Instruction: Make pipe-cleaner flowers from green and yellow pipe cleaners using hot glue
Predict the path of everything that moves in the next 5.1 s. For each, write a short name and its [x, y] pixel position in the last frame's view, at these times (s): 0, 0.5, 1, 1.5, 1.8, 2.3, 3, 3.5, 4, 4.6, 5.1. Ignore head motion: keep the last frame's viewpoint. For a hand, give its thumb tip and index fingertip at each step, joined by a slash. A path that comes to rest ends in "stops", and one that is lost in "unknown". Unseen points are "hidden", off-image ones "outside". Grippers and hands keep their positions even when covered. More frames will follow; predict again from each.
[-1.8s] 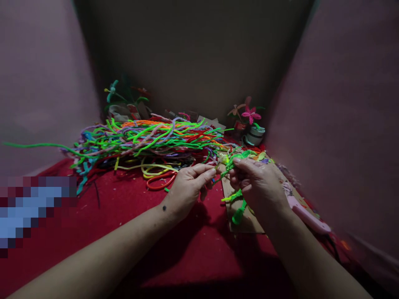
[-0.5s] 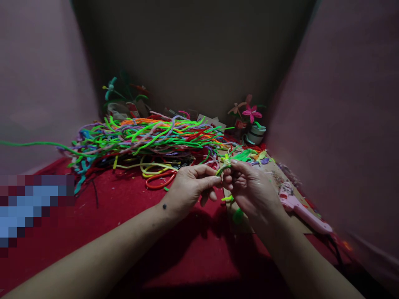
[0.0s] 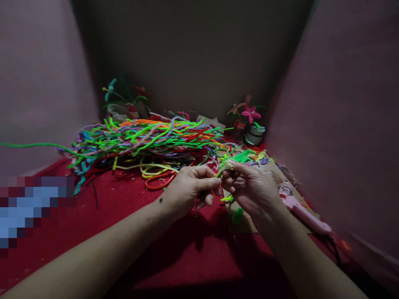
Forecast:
green pipe-cleaner flower with wire stem: [222, 170] [223, 168] [225, 164] [226, 168] [226, 168] [224, 161] [216, 158] [228, 172] [230, 173] [222, 166] [213, 162]
pink hot glue gun: [302, 211] [302, 211] [302, 211] [302, 211] [302, 211] [302, 211] [302, 211] [302, 211] [302, 211] [295, 204] [306, 200]
green pipe-cleaner petal: hidden hidden hidden hidden hidden hidden [242, 185] [246, 183] [244, 186] [235, 185] [227, 176]
left hand: [222, 180]/[218, 187] [222, 181]/[219, 187] [223, 175]/[219, 182] [225, 176]/[222, 180] [226, 179]/[223, 183] [221, 172]/[220, 177] [215, 169]/[214, 169] [227, 185]/[228, 185] [228, 187]/[226, 189] [223, 180]/[217, 182] [218, 177]/[210, 174]
right hand: [229, 163]/[229, 169] [229, 166]/[231, 167] [224, 172]/[230, 166] [233, 162]/[234, 168] [231, 163]/[234, 170] [238, 157]/[235, 164] [248, 183]/[246, 184] [256, 183]/[257, 181] [251, 192]/[253, 189] [295, 207]/[293, 196] [306, 207]/[299, 197]

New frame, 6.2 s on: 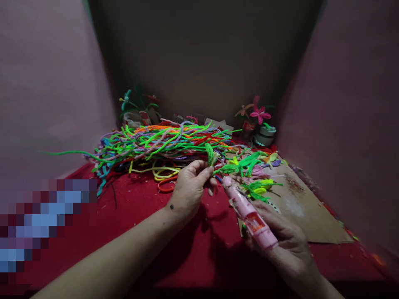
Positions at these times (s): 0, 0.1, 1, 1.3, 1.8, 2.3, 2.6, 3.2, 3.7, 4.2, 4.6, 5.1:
green pipe-cleaner flower with wire stem: [211, 155] [211, 155] [212, 156] [212, 156] [210, 155] [212, 155] [213, 157] [219, 163] [230, 171] [235, 174] [236, 176] [239, 177]
pink hot glue gun: [251, 216] [250, 216] [251, 216] [252, 216] [253, 219] [310, 216] [322, 218] [333, 231] stops
green pipe-cleaner petal: [229, 169] [229, 169] [229, 169] [229, 169] [227, 168] [227, 168] [231, 170] [238, 177] [252, 184] [254, 183] [253, 186] [255, 187]
left hand: [215, 168]/[214, 171] [215, 168]/[214, 170] [216, 169]/[215, 170] [215, 168]/[215, 170] [215, 167]/[212, 171] [221, 169]/[214, 168] [222, 171]/[213, 170] [229, 176]/[224, 175] [233, 185]/[232, 189] [233, 188]/[234, 190] [233, 189]/[235, 193] [236, 191]/[236, 196]
right hand: [250, 235]/[243, 214] [248, 236]/[244, 215] [251, 236]/[250, 216] [252, 235]/[247, 215] [254, 239]/[248, 218] [319, 231]/[312, 214] [327, 225]/[318, 214] [248, 205]/[248, 187] [245, 187]/[246, 180] [243, 186]/[248, 181] [243, 187]/[247, 186] [245, 186]/[250, 187]

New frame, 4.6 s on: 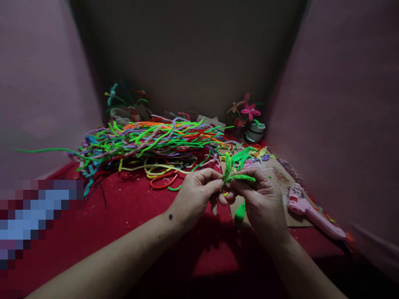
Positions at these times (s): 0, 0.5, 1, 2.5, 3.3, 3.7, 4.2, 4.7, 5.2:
green pipe-cleaner flower with wire stem: [228, 169] [230, 170] [231, 172] [236, 172] [218, 156] [211, 154] [212, 156] stops
green pipe-cleaner petal: [243, 178] [245, 178] [247, 179] [251, 181] [228, 156] [219, 152] [220, 153] stops
green pipe-cleaner petal: [240, 213] [240, 213] [240, 213] [240, 213] [240, 213] [240, 213] [240, 213] [248, 209] [247, 159]
left hand: [225, 182]/[227, 186] [228, 183]/[228, 188] [233, 186]/[226, 189] [239, 187]/[233, 201] [223, 170]/[222, 184] [217, 166]/[218, 170] [218, 169]/[219, 173] [217, 169]/[216, 175] [219, 172]/[221, 176]
right hand: [234, 180]/[238, 178] [236, 179]/[241, 179] [235, 181]/[241, 180] [241, 183]/[250, 182] [267, 171]/[275, 154] [262, 189]/[256, 189] [240, 183]/[236, 178] [259, 167]/[255, 165] [266, 166]/[265, 165]

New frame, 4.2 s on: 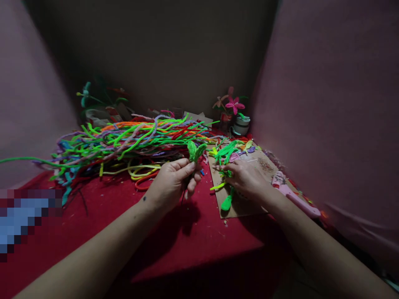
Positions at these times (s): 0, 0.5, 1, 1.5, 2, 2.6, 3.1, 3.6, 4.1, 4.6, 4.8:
green pipe-cleaner flower with wire stem: [193, 153] [192, 154] [194, 156] [202, 161] [208, 164] [204, 162] [202, 158] [199, 155] stops
pink hot glue gun: [297, 199] [297, 199] [297, 199] [297, 199] [297, 199] [297, 199] [282, 188] [277, 193] [252, 194] stops
green pipe-cleaner petal: [201, 149] [199, 151] [201, 152] [209, 159] [213, 161] [210, 160] [207, 156] stops
green pipe-cleaner petal: [227, 203] [230, 201] [224, 153] [209, 177] [221, 165] [222, 172] [220, 168] [217, 161] [214, 162] stops
left hand: [200, 165]/[201, 169] [199, 165]/[198, 171] [201, 168]/[204, 171] [208, 172]/[208, 181] [213, 179]/[217, 185] [209, 176]/[213, 183] [207, 172]/[209, 177] [205, 169]/[208, 172] [204, 169]/[207, 174] stops
right hand: [227, 177]/[223, 172] [241, 160]/[237, 158] [245, 159]/[244, 157] [209, 191]/[210, 192] [216, 176]/[219, 174] [232, 179]/[226, 180] [287, 197]/[285, 185] [262, 204]/[248, 176] [246, 203]/[231, 178] stops

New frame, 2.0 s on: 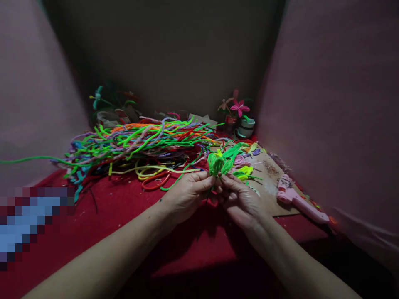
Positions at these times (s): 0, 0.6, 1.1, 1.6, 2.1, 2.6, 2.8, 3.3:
green pipe-cleaner flower with wire stem: [214, 165] [211, 163] [208, 160] [205, 157] stops
pink hot glue gun: [299, 202] [299, 202] [288, 192] [284, 195] [259, 196] stops
green pipe-cleaner petal: [219, 163] [216, 162] [213, 158] stops
left hand: [219, 180]/[223, 187] [215, 177]/[219, 185] [213, 173]/[215, 178] [211, 170]/[214, 173] stops
right hand: [222, 178]/[224, 176] [238, 181]/[231, 181] [294, 201]/[291, 188] [269, 206]/[255, 178] [253, 205]/[238, 180] stops

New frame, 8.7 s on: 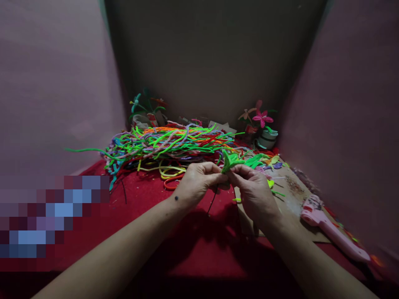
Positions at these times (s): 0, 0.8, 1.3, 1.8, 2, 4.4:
green pipe-cleaner flower with wire stem: [228, 164] [229, 170] [232, 177] [232, 162] [232, 165] [230, 161]
green pipe-cleaner petal: [236, 160] [239, 164] [243, 170] [234, 153] [234, 155] hidden
green pipe-cleaner petal: [241, 164] [234, 178] [240, 189] [243, 169] [244, 172] hidden
left hand: [231, 173]/[227, 180] [231, 188]/[232, 183] [234, 198]/[236, 193] [227, 176]/[222, 177] [224, 176]/[222, 179] [227, 179]/[226, 184]
right hand: [227, 174]/[229, 176] [229, 181]/[230, 182] [233, 187]/[232, 190] [229, 180]/[225, 170] [226, 178]/[228, 171] unknown

